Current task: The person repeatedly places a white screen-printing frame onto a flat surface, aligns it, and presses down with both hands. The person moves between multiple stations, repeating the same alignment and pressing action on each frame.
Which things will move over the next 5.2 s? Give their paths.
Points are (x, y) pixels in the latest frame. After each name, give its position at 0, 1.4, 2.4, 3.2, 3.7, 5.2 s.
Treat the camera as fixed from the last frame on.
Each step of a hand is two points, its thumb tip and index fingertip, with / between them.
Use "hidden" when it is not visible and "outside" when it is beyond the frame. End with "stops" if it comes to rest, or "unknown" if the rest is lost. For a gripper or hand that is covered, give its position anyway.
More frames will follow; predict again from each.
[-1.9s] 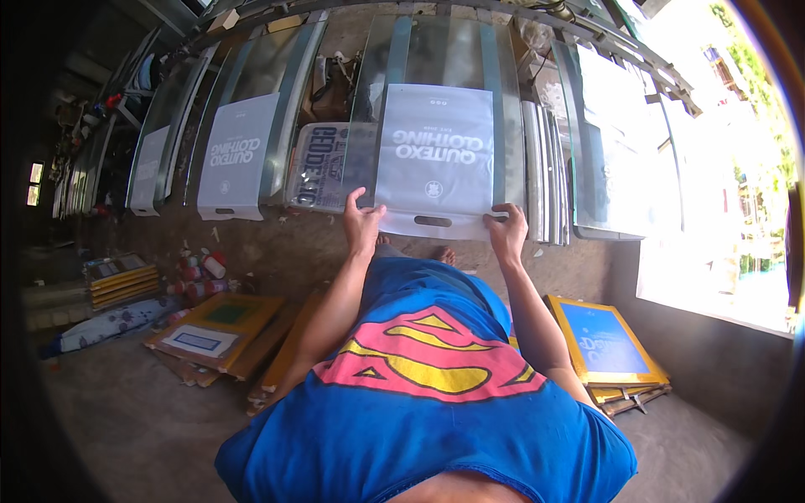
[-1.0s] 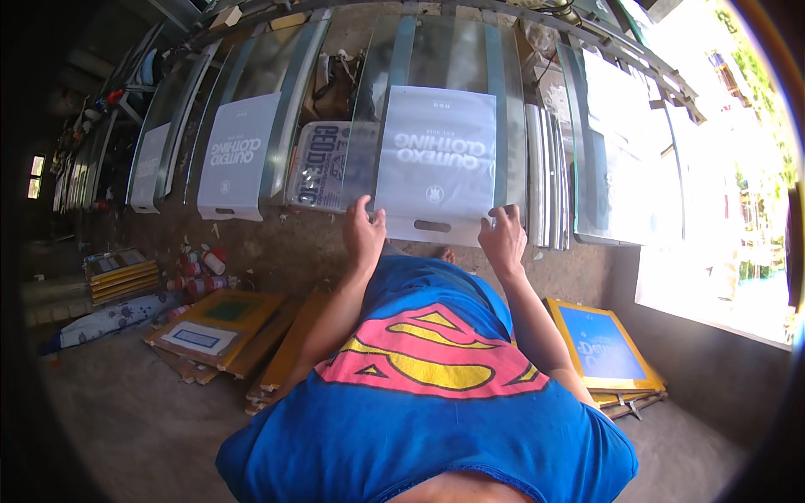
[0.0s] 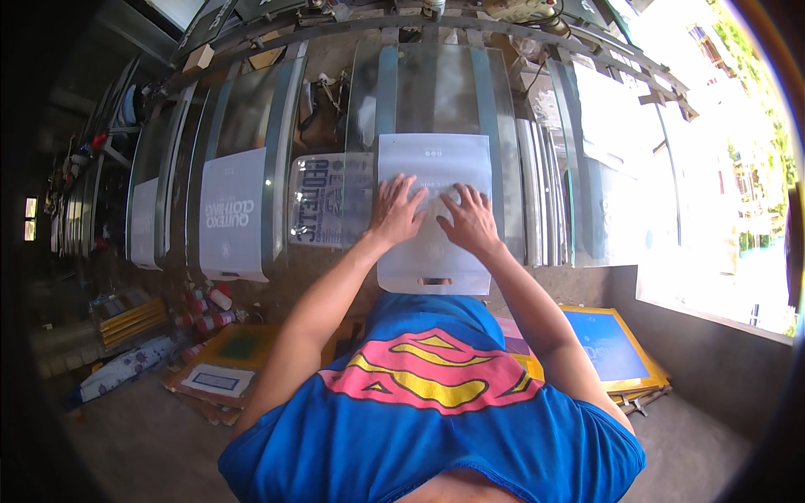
translucent white plastic bag: (610, 116) (610, 116) (615, 121) (636, 175) (633, 219) (624, 223)
left hand: (422, 214)/(423, 189) (565, 185)/(564, 177) (567, 144)/(558, 133) (578, 193)/(571, 185) (575, 249)/(566, 248) (566, 258)/(560, 255)
right hand: (441, 220)/(444, 195) (609, 195)/(611, 189) (619, 168)/(621, 168) (639, 191)/(634, 184) (635, 247)/(637, 230) (630, 259)/(636, 246)

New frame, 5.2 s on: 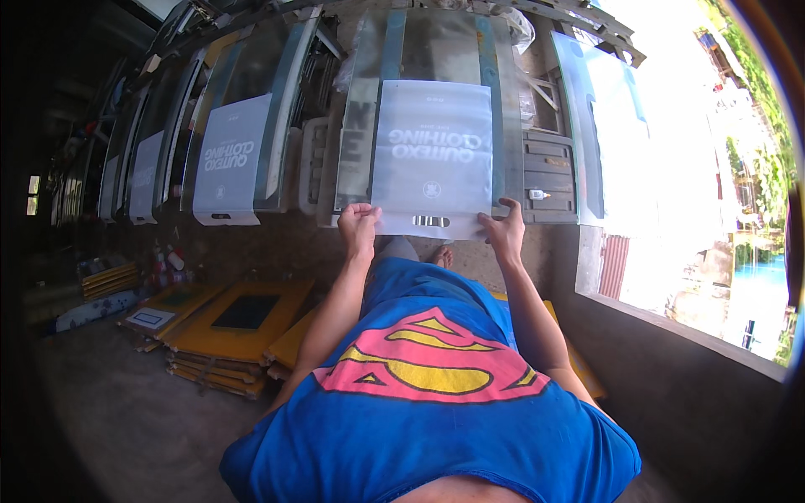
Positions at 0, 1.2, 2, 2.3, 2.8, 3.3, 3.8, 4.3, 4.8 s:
translucent white plastic bag: (623, 157) (623, 157) (623, 157) (623, 157) (623, 157) (618, 174) (618, 168) (627, 160) (639, 137)
left hand: (377, 208)/(369, 206) (392, 210)/(395, 207) (422, 131)/(417, 109) (440, 131)/(437, 112) (561, 189)/(559, 176) (582, 221)/(575, 205) (575, 211)/(566, 193) (597, 187)/(598, 170) (605, 155)/(604, 145)
right hand: (482, 215)/(501, 201) (483, 214)/(497, 204) (438, 143)/(446, 120) (464, 134)/(471, 112) (616, 186)/(623, 176) (641, 221)/(650, 219) (645, 212)/(637, 210) (651, 196)/(647, 184) (670, 174)/(666, 166)

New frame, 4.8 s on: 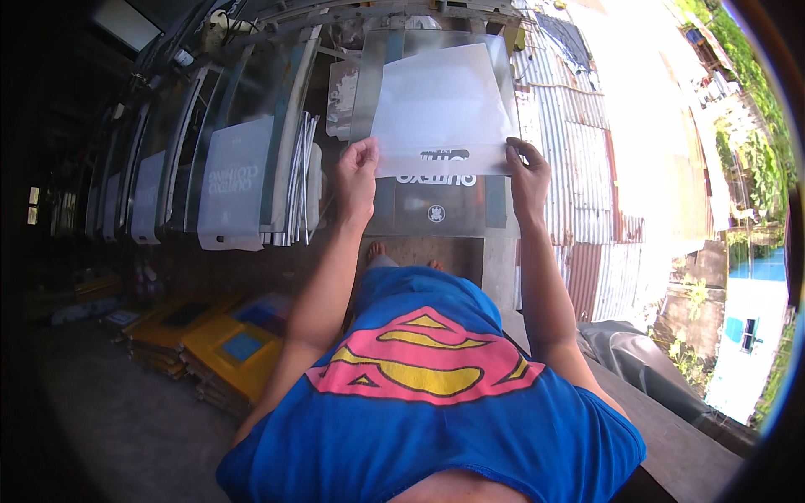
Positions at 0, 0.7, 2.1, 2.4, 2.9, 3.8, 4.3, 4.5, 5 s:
translucent white plastic bag: (440, 113) (439, 179) (439, 187) (439, 182) (437, 181) (439, 176) (416, 156) stops
left hand: (374, 151)/(375, 139) (387, 230)/(372, 224) (384, 238)/(370, 231) (384, 236)/(371, 229) (379, 231)/(371, 233) (427, 154)/(423, 134) (393, 184)/(384, 165) (324, 212)/(311, 197) (203, 294)/(194, 290)
right hand: (509, 151)/(507, 141) (494, 231)/(498, 228) (488, 241)/(494, 239) (488, 239)/(496, 237) (490, 241)/(502, 237) (450, 159)/(452, 137) (420, 169)/(417, 144) (367, 191)/(358, 164) (213, 258)/(200, 245)

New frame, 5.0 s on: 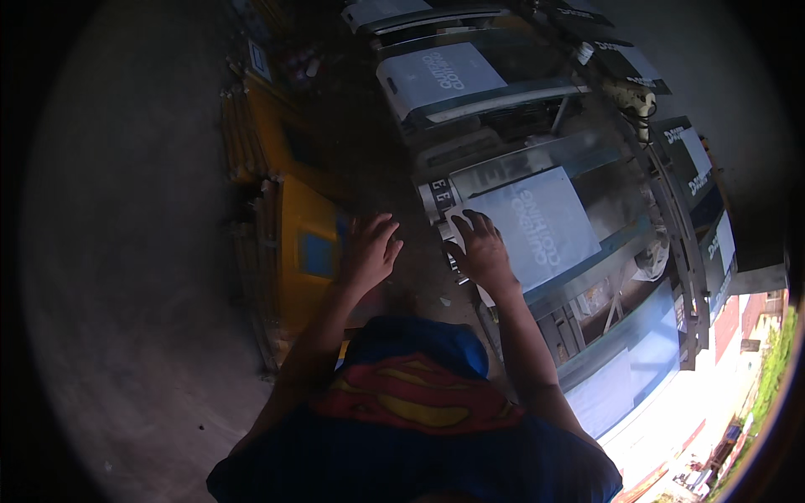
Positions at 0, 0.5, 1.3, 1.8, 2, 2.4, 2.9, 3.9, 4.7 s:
left hand: (399, 244)/(394, 225) (327, 150)/(321, 133) (306, 24)/(304, 12) outside outside outside outside outside outside
right hand: (450, 245)/(456, 218) (365, 135)/(364, 115) (327, 12)/(328, 2) outside outside outside outside outside outside

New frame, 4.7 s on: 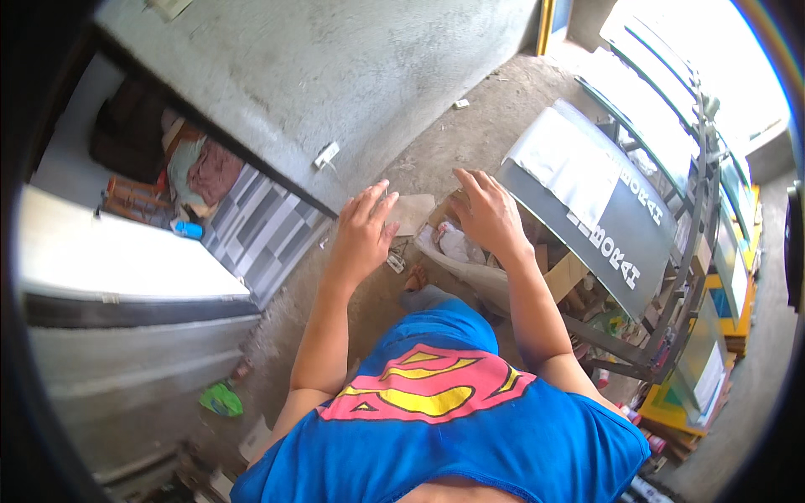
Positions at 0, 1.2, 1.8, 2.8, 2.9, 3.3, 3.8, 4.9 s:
left hand: (395, 224)/(396, 195) (484, 12)/(493, 7) outside outside outside (631, 3)/(635, 5) (638, 16)/(641, 19) (634, 16)/(636, 21)
right hand: (457, 202)/(460, 171) (507, 23)/(518, 17) (572, 0)/outside (618, 0)/(622, 0) (623, 2)/(627, 2) (637, 9)/(641, 10) (641, 18)/(646, 21) (632, 26)/(634, 29)

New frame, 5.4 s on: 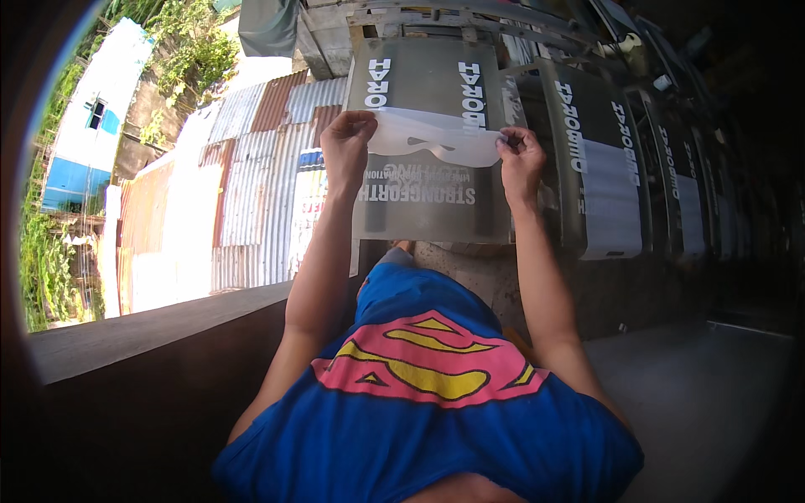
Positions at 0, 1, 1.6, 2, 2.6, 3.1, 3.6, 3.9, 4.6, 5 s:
translucent white plastic bag: (435, 136) (429, 181) (428, 188) (427, 188) (426, 189) (427, 188) (426, 189) (428, 186) (428, 202) (430, 196)
left hand: (374, 125)/(375, 119) (379, 229)/(368, 229) (376, 236)/(369, 239) (376, 237)/(369, 238) (376, 237)/(369, 239) (375, 237)/(369, 239) (376, 238)/(370, 237) (414, 234)/(415, 225) (426, 160)/(420, 132) (424, 192)/(418, 161)
right hand: (498, 145)/(502, 135) (479, 232)/(485, 230) (478, 240)/(484, 242) (476, 240)/(483, 242) (474, 241)/(482, 241) (473, 241)/(482, 241) (477, 241)/(487, 242) (448, 238)/(447, 233) (443, 163)/(442, 134) (445, 195)/(443, 166)

